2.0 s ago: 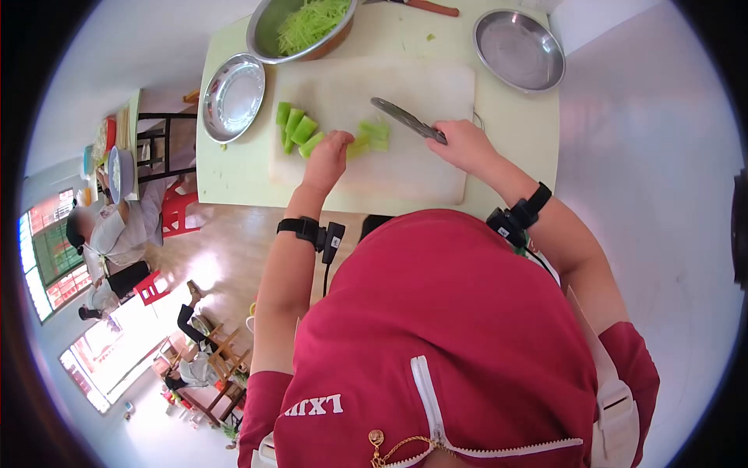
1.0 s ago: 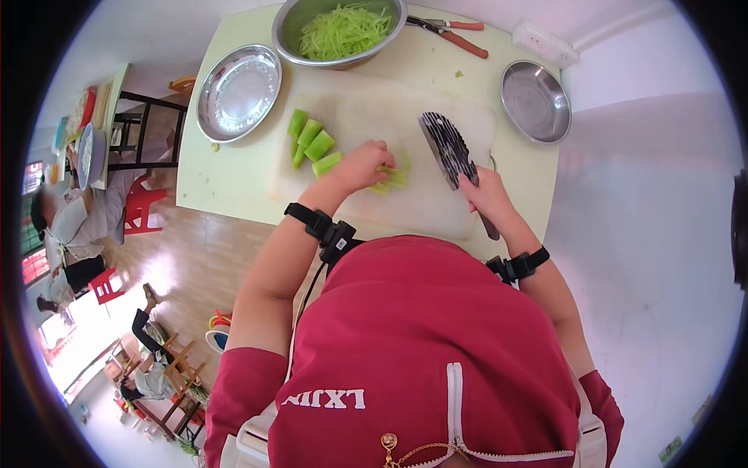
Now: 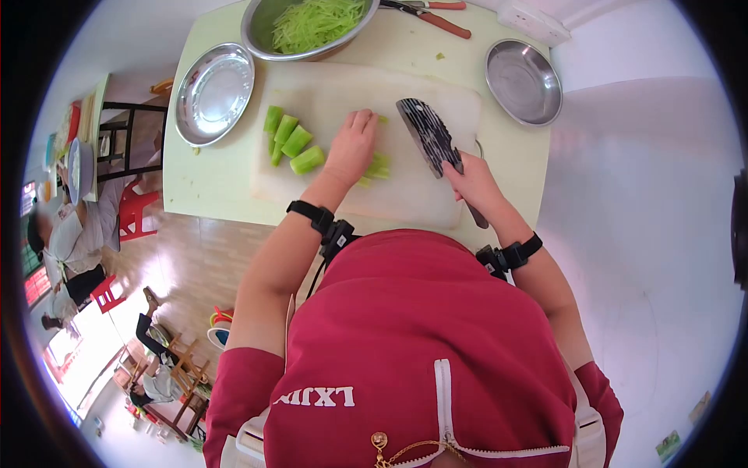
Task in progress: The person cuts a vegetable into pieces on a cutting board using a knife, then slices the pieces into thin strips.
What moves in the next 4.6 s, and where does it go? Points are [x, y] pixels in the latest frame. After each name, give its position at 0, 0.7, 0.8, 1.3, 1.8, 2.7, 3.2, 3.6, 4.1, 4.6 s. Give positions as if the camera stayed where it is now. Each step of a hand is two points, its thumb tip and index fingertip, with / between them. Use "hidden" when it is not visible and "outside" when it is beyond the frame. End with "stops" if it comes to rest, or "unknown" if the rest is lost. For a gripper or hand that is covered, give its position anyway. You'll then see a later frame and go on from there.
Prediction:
black patterned kitchen knife: [438, 150] [401, 132] [400, 132] [383, 116] [400, 132] [408, 119] [416, 124] [415, 123] [406, 126] [409, 123]
thin green vegetable slices: [374, 122] [376, 124] [376, 124] [373, 121] [375, 125] [370, 149] [377, 153] [372, 132] [365, 131] [374, 127]
left hand: [370, 134]/[375, 119] [383, 145]/[379, 127] [381, 147]/[378, 130] [381, 145]/[377, 126] [379, 146]/[376, 127] [379, 161]/[379, 155] [379, 149]/[378, 145] [370, 143]/[377, 132] [369, 142]/[373, 136] [382, 138]/[380, 129]
right hand: [444, 164]/[449, 172] [421, 153]/[432, 154] [424, 155]/[434, 154] [409, 137]/[417, 137] [424, 151]/[433, 152] [424, 133]/[436, 140] [432, 140]/[440, 146] stops

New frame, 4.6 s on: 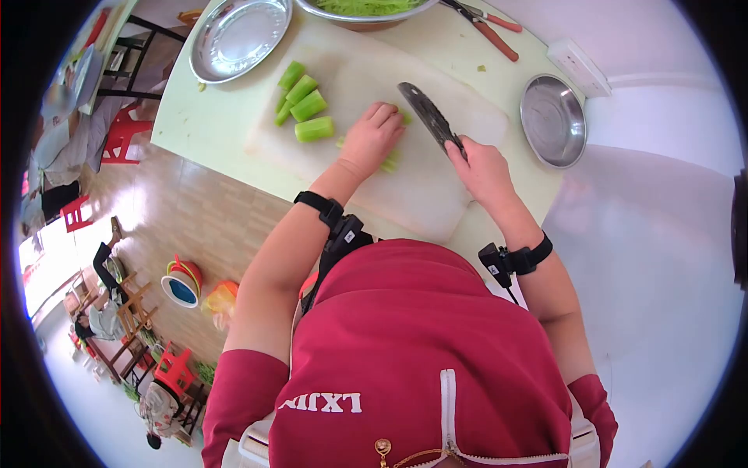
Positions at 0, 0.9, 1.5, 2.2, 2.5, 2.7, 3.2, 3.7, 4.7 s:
black patterned kitchen knife: [436, 123] [414, 113] [413, 120] [424, 130] [424, 117] [431, 122] [418, 132] [435, 122] [442, 131]
thin green vegetable slices: [397, 116] [401, 112] [401, 115] [400, 116] [399, 117] [399, 117] [399, 121] [395, 119] [402, 135]
right hand: [449, 145]/[459, 157] [427, 139]/[440, 147] [429, 144]/[442, 153] [439, 152]/[452, 163] [435, 137]/[447, 149] [445, 141]/[452, 152] [435, 155]/[448, 162] [446, 139]/[453, 154] [454, 144]/[459, 157]

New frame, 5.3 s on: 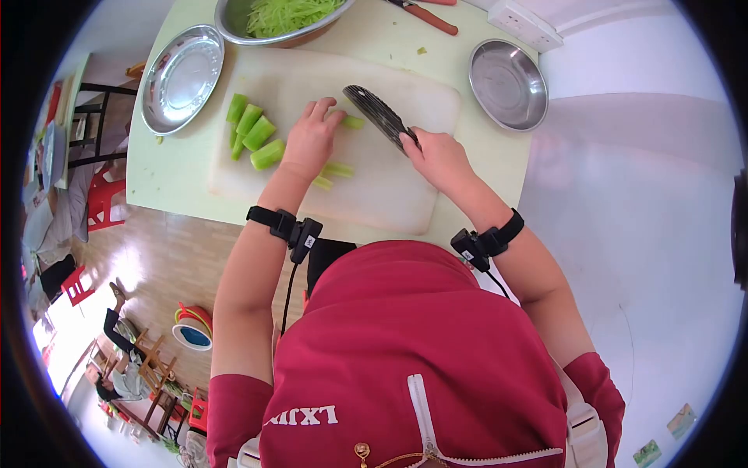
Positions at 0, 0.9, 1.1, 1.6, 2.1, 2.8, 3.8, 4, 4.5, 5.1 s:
black patterned kitchen knife: [388, 122] [370, 129] [369, 134] [371, 136] [365, 118] [362, 112] [365, 122] [368, 134] [367, 117] [360, 130]
left hand: [328, 128]/[340, 115] [346, 146]/[344, 125] [347, 144]/[344, 128] [346, 145]/[344, 131] [344, 142]/[344, 125] [343, 143]/[344, 124] stops
right hand: [403, 138]/[412, 149] [391, 149]/[406, 153] [391, 156]/[405, 157] [397, 161]/[409, 160] [386, 140]/[397, 139] [382, 134]/[391, 136] [388, 140]/[400, 144] [392, 152]/[403, 154] [386, 132]/[398, 140] [383, 149]/[395, 151]

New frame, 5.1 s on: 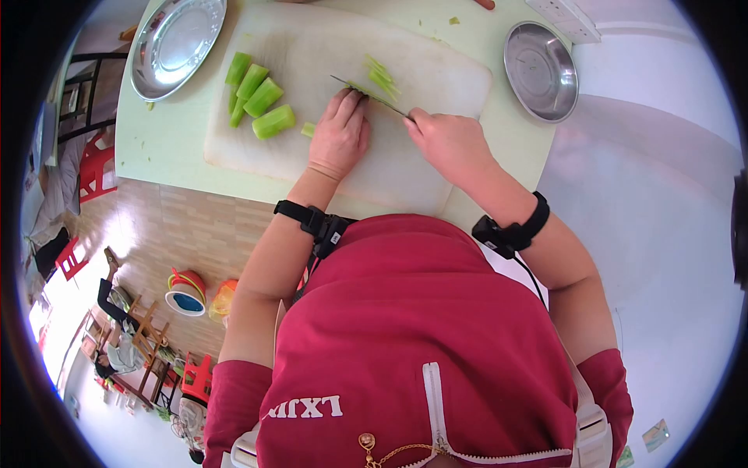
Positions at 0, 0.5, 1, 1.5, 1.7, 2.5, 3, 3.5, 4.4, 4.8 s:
black patterned kitchen knife: [382, 102] [390, 99] [385, 109] [389, 102] [410, 101] [410, 147] [433, 140] [437, 116] [428, 115] [424, 114]
thin green vegetable slices: [360, 94] [359, 92] [358, 94] [363, 86] [362, 85] [381, 107] [364, 83] [372, 86] [372, 90] [361, 89]
left hand: [361, 119]/[365, 97] [359, 120]/[364, 99] [358, 122]/[361, 105] [359, 119]/[366, 99] [358, 117]/[367, 100] [375, 119]/[375, 106] [346, 92]/[350, 80] [367, 105]/[377, 90] [365, 108]/[374, 87] [354, 110]/[362, 94]
right hand: [408, 126]/[419, 128] [414, 120]/[427, 128] [409, 137]/[424, 139] [413, 127]/[424, 132] [426, 122]/[430, 138] [443, 165]/[436, 144] [445, 171]/[447, 158] [450, 145]/[451, 144] [446, 140]/[450, 140] [437, 137]/[445, 139]

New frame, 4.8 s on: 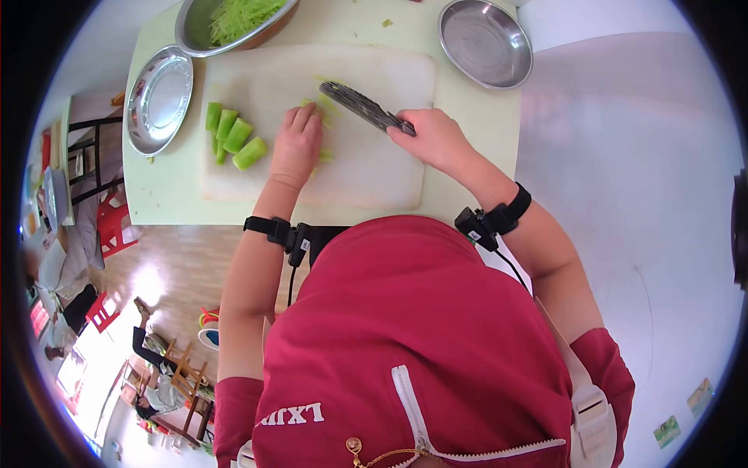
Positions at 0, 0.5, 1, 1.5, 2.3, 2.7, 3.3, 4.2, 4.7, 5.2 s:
black patterned kitchen knife: [374, 113] [378, 106] [382, 109] [380, 106] [378, 106] [370, 104] [368, 105] [349, 101] [358, 105] [360, 96]
left hand: [316, 127]/[319, 112] [240, 245]/[240, 221] outside outside [301, 273]/[317, 256] [326, 111]/[330, 102] stops
right hand: [390, 131]/[402, 132] [394, 128]/[401, 128] [397, 126]/[405, 132] [397, 127]/[405, 132] [397, 126]/[405, 127] [387, 126]/[401, 133] [383, 123]/[399, 132] [369, 121]/[384, 127] [374, 119]/[390, 126] [372, 106]/[387, 119]

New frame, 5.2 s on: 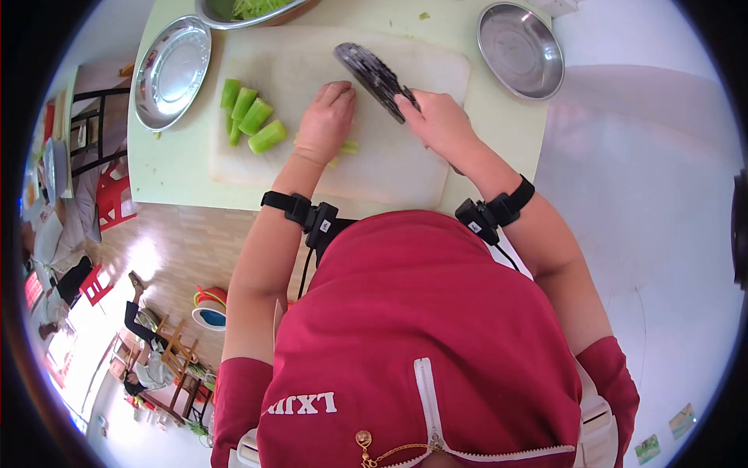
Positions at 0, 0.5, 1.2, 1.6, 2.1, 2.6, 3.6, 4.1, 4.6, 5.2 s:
black patterned kitchen knife: [386, 89] [384, 101] [364, 103] [363, 102] [351, 99] [360, 99] [376, 83] [379, 90] [382, 88] [381, 95]
thin green vegetable slices: [347, 94] [335, 103] [336, 101] [338, 100] [338, 101] [335, 104] [336, 101] [335, 105] stops
left hand: [351, 101]/[357, 90] [325, 109]/[327, 92] [330, 116]/[332, 106] [335, 113]/[338, 97] [335, 113]/[336, 97] [328, 121]/[329, 109] [335, 111]/[336, 97] [336, 108]/[336, 91] [323, 124]/[324, 117] [318, 120]/[316, 115]
right hand: [398, 101]/[410, 115] [401, 111]/[413, 128] [383, 117]/[400, 127] [382, 117]/[398, 125] [371, 117]/[388, 123] [379, 111]/[396, 121] [393, 99]/[408, 110] [395, 108]/[411, 120] [401, 107]/[417, 117] [399, 112]/[411, 123]

